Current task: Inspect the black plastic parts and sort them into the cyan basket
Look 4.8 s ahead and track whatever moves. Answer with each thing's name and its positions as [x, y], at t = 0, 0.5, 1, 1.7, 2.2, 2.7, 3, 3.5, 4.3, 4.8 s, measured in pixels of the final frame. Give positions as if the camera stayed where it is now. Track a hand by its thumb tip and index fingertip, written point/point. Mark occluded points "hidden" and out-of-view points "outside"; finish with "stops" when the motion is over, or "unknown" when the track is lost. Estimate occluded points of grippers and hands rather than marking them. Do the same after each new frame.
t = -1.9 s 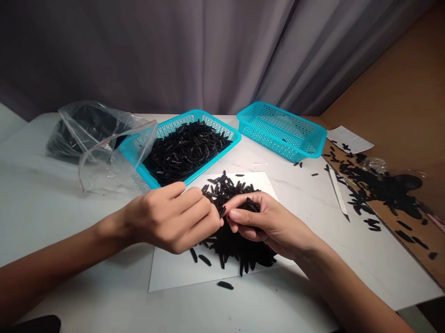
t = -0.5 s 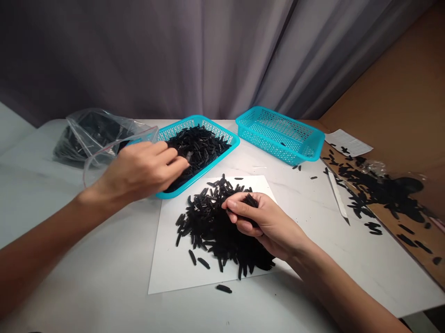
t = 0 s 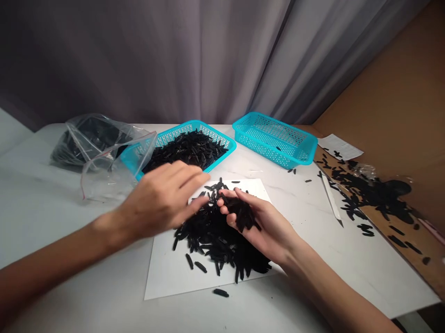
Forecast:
handful of black plastic parts: [241, 212] [256, 196] hidden hidden hidden hidden hidden hidden hidden hidden
small black plastic part: hidden hidden hidden hidden [218, 210] [214, 213] [214, 214] [217, 221] [215, 219] hidden
left hand: [207, 197]/[210, 181] [221, 270]/[233, 210] [216, 232]/[224, 219] [216, 226]/[217, 203] [209, 214]/[210, 215] [210, 216]/[209, 213] [211, 218]/[208, 216] [214, 218]/[211, 229] [208, 219]/[209, 226] [205, 210]/[206, 198]
right hand: [234, 189]/[223, 193] [249, 181]/[240, 175] [244, 187]/[236, 191] [233, 195]/[236, 194] [225, 205]/[224, 203] [218, 212]/[216, 211] [220, 212]/[218, 215] [218, 221]/[220, 224] [215, 212]/[218, 222] [222, 211]/[219, 216]

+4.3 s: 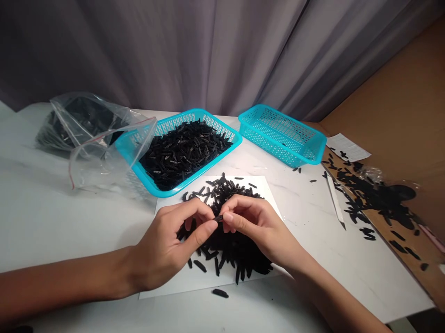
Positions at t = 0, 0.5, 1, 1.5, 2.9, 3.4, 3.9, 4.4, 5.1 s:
left hand: [211, 219]/[212, 226] [208, 208]/[209, 196] [208, 210]/[212, 206] [215, 217]/[221, 213] [212, 211]/[214, 212] [215, 216]/[213, 215] [212, 227]/[217, 225] [212, 217]/[219, 213] [217, 215]/[219, 212]
right hand: [220, 212]/[222, 223] [226, 210]/[223, 215] [221, 213]/[220, 208] [220, 216]/[220, 205] [224, 216]/[221, 220] [219, 218]/[217, 218] [277, 168]/[273, 161] [239, 196]/[235, 200] [225, 213]/[223, 216]

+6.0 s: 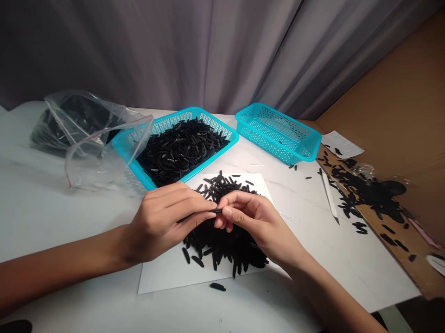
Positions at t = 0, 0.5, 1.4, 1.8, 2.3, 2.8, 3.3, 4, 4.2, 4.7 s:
left hand: [211, 212]/[215, 211] [210, 212]/[213, 214] [211, 214]/[215, 206] [213, 209]/[215, 211] [213, 209]/[214, 210] [211, 203]/[213, 207] [211, 202]/[209, 212] [189, 169]/[193, 159] [209, 208]/[212, 204] [209, 201]/[208, 211]
right hand: [220, 206]/[217, 212] [221, 198]/[219, 216] [220, 210]/[221, 208] [220, 211]/[222, 206] [221, 209]/[222, 208] [220, 208]/[220, 212] [221, 202]/[220, 211] [220, 200]/[227, 204] [219, 207]/[229, 211] [219, 211]/[221, 208]

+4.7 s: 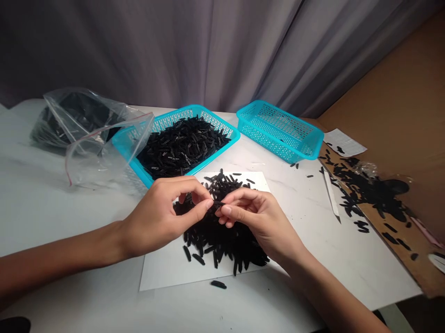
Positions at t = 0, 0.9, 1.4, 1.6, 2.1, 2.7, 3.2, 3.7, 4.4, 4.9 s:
small black plastic part: [217, 204] [219, 205] [218, 203] [226, 174] hidden hidden hidden hidden hidden hidden
left hand: [210, 199]/[209, 209] [209, 204]/[216, 213] [209, 208]/[210, 218] [215, 223]/[219, 206] [218, 229]/[222, 198] [219, 231]/[223, 200] [212, 215]/[214, 211] [210, 214]/[212, 210] [211, 215]/[206, 211] [210, 212]/[205, 210]
right hand: [220, 209]/[222, 206] [223, 195]/[223, 211] [224, 195]/[225, 210] [224, 171]/[225, 179] [220, 177]/[217, 176] [226, 206]/[220, 201] [228, 198]/[223, 203] [215, 213]/[211, 212] [215, 214]/[215, 216] [219, 210]/[217, 213]

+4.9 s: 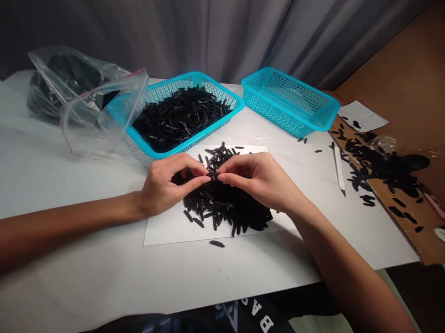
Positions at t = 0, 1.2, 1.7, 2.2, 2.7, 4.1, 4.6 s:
small black plastic part: hidden [220, 165] [212, 174] [212, 176] [213, 176] hidden hidden
left hand: [209, 178]/[204, 176] [211, 182]/[214, 168] [207, 178]/[207, 171] [208, 179]/[206, 176] [207, 180]/[207, 175] [210, 179]/[211, 177] [207, 173]/[207, 172]
right hand: [218, 175]/[217, 179] [226, 167]/[222, 168] [213, 177]/[216, 172] [210, 181]/[216, 175] [212, 176]/[214, 181] [220, 173]/[213, 165] [215, 175]/[217, 175]

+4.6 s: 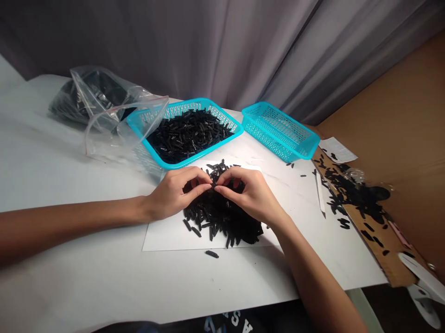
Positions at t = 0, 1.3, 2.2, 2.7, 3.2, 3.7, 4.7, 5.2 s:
small black plastic part: [213, 186] [215, 188] [211, 168] hidden hidden hidden hidden hidden
small black plastic part: hidden hidden hidden hidden [214, 186] [216, 186] [209, 144] hidden
right hand: [216, 188]/[218, 188] [217, 186]/[217, 191] [211, 160]/[217, 177] [209, 180]/[210, 184] [218, 190]/[216, 193] [221, 189]/[219, 186] [211, 140]/[211, 153] [216, 173]/[209, 181]

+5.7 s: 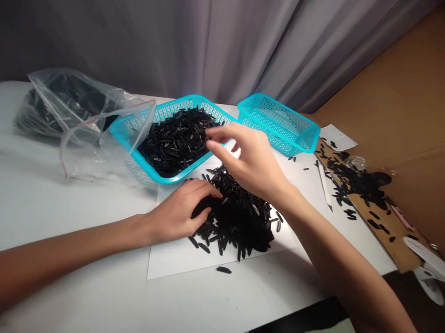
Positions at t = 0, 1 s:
left hand: [208, 208]/[220, 199] [203, 250]/[204, 186]
right hand: [210, 143]/[205, 138] [237, 179]/[227, 161]

